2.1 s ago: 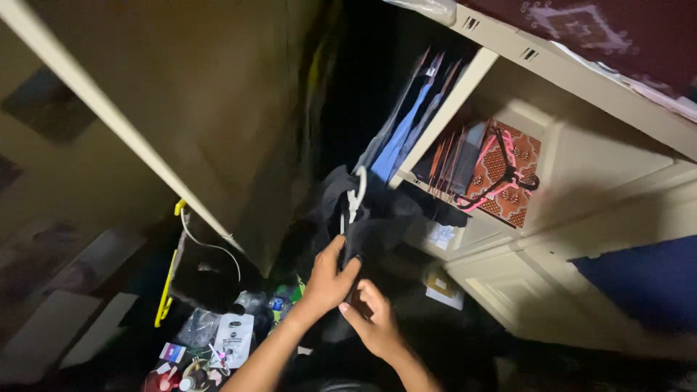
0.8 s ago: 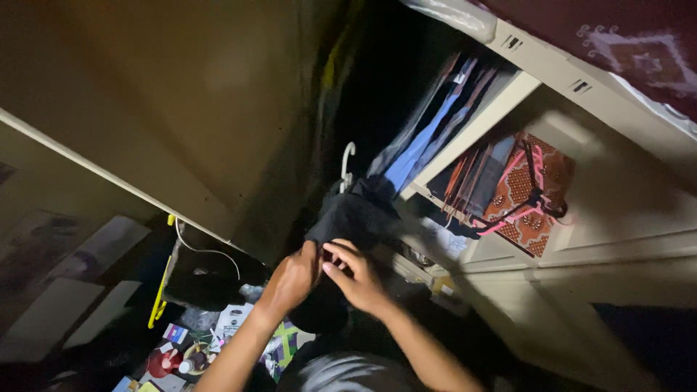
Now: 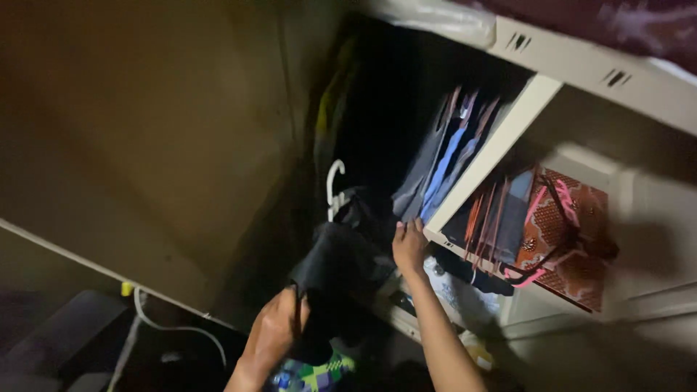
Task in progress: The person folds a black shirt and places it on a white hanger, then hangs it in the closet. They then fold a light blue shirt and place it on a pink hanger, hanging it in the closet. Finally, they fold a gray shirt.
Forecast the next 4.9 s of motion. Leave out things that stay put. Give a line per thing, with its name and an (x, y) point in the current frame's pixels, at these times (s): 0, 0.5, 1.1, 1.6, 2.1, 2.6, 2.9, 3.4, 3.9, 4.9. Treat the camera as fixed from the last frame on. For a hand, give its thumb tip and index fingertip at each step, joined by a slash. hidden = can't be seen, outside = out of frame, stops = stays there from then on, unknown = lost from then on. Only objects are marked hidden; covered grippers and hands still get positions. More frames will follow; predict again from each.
black shirt on white hanger: (338, 259) (371, 211) (373, 196) (385, 175) (379, 172) (370, 163) (365, 160) (358, 149) (352, 171) (364, 213)
gray shirt on hanger: (420, 169) (434, 144) (422, 181) (421, 182) (415, 194) (414, 191) (414, 174) stops
left hand: (308, 302)/(297, 308) (342, 246)/(331, 252) (377, 158)/(372, 165) (389, 120)/(388, 116) (364, 160)/(346, 155) (361, 235)/(349, 236) (355, 263)/(356, 257) (356, 256)/(338, 264) (342, 285)/(332, 287) (353, 370)/(353, 379)
right hand: (400, 222)/(408, 217) (403, 243)/(403, 240) (399, 235)/(402, 227) (399, 238)/(401, 230) (404, 239)/(404, 231) (394, 234)/(413, 226) (379, 254)/(379, 260) unknown

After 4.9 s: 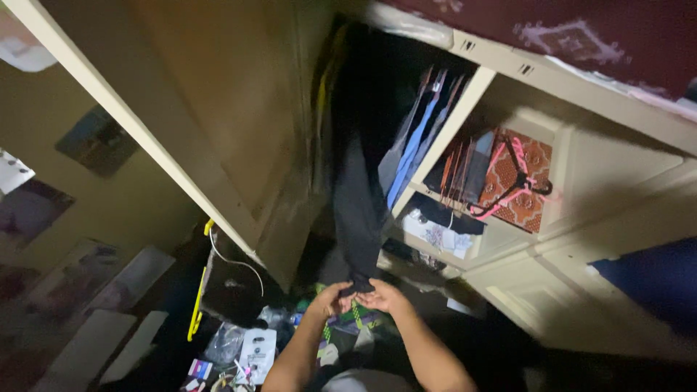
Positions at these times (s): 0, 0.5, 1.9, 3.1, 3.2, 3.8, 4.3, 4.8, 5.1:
left hand: (355, 283)/(355, 289) (362, 293)/(355, 306) (331, 312)/(323, 316) outside outside outside outside outside outside
right hand: (366, 280)/(363, 287) (370, 294)/(373, 293) (394, 326)/(398, 328) outside outside outside outside outside outside

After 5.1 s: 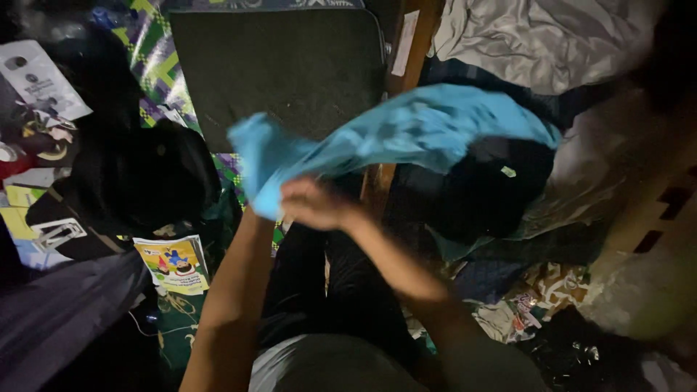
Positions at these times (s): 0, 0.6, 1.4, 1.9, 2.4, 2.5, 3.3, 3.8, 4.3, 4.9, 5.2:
light blue printed T-shirt: (387, 133) (367, 148) (324, 88) outside outside outside outside outside outside outside outside
left hand: (278, 138)/(277, 133) (335, 168)/(325, 158) (258, 164)/(236, 142) (270, 26)/(242, 15) outside outside outside outside unknown
right hand: (285, 197)/(295, 199) (299, 278)/(306, 277) (312, 140)/(297, 140) (297, 30)/(278, 19) outside outside outside outside outside outside outside

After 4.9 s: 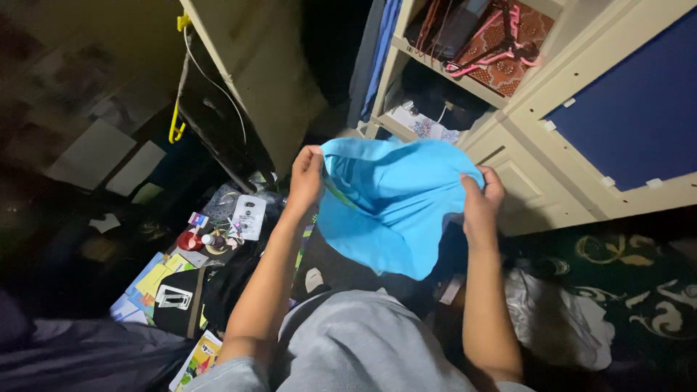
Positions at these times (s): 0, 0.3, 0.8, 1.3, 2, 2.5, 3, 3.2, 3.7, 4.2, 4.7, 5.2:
light blue printed T-shirt: (394, 198) (388, 205) (385, 201) (394, 212) (348, 194) (371, 188) (389, 186) (380, 184) (376, 184) (397, 191) (404, 202) (387, 175)
left hand: (321, 156)/(326, 157) (366, 157)/(371, 158) (382, 158)/(389, 158) (382, 199)/(383, 182) (386, 159)/(394, 160) (335, 164)/(327, 136) (373, 154)/(375, 158) (378, 153)/(380, 161) (330, 163)/(322, 157) (388, 195)/(383, 171) (387, 168)/(381, 188) (397, 169)/(394, 173)
right hand: (458, 177)/(466, 170) (426, 188)/(433, 180) (392, 193)/(397, 182) (381, 195)/(395, 178) (393, 206)/(400, 187) (422, 157)/(419, 156) (400, 203)/(415, 188) (409, 214)/(414, 216) (436, 158)/(437, 153) (428, 150)/(429, 158) (444, 149)/(439, 158) (408, 188)/(414, 187)

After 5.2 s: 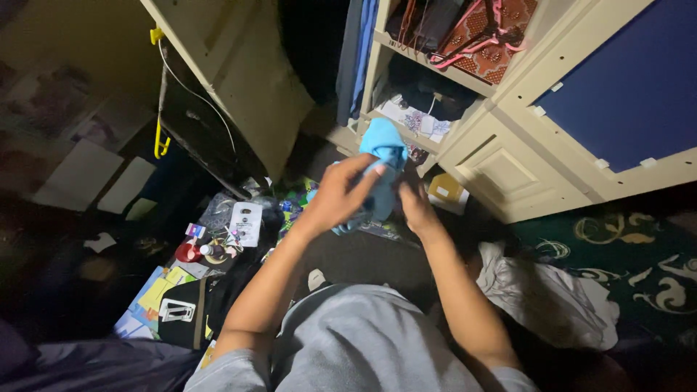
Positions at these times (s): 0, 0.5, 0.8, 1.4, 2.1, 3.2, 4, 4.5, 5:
light blue printed T-shirt: (376, 176) (394, 180) (394, 185) (403, 186) (398, 192) (370, 192) (381, 201) (389, 218) (365, 196)
left hand: (384, 173)/(381, 177) (379, 223)/(357, 198) (322, 191)/(329, 193) (372, 214)/(359, 188) (307, 161)/(311, 171) (278, 146)/(277, 154) (360, 195)/(344, 156) (384, 180)/(399, 168) (369, 151)/(368, 150)
right hand: (399, 187)/(406, 185) (415, 164)/(416, 163) (433, 147)/(433, 143) (434, 146)/(432, 146) (477, 154)/(476, 159) (463, 154)/(461, 166) (390, 170)/(391, 175) (423, 218)/(426, 216) (391, 223)/(387, 205)

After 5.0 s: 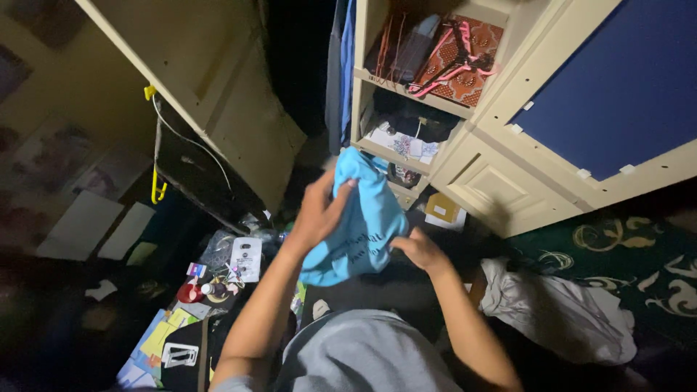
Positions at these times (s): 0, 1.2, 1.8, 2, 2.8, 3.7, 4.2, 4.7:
light blue printed T-shirt: (357, 223) (350, 183) (382, 209) (391, 195) (352, 248) (402, 256) (373, 247) (351, 233)
left hand: (354, 182)/(354, 180) (282, 121)/(284, 126) (371, 210)/(370, 202) (346, 187)/(350, 189) (390, 217)/(379, 218) (416, 229)/(393, 242) (387, 196)/(374, 217) (331, 196)/(323, 203)
right hand: (386, 247)/(381, 230) (417, 183)/(421, 164) (395, 165)/(389, 153) (433, 157)/(414, 151) (391, 196)/(413, 202) (421, 216)/(427, 212) (418, 225)/(422, 222) (396, 211)/(391, 203)

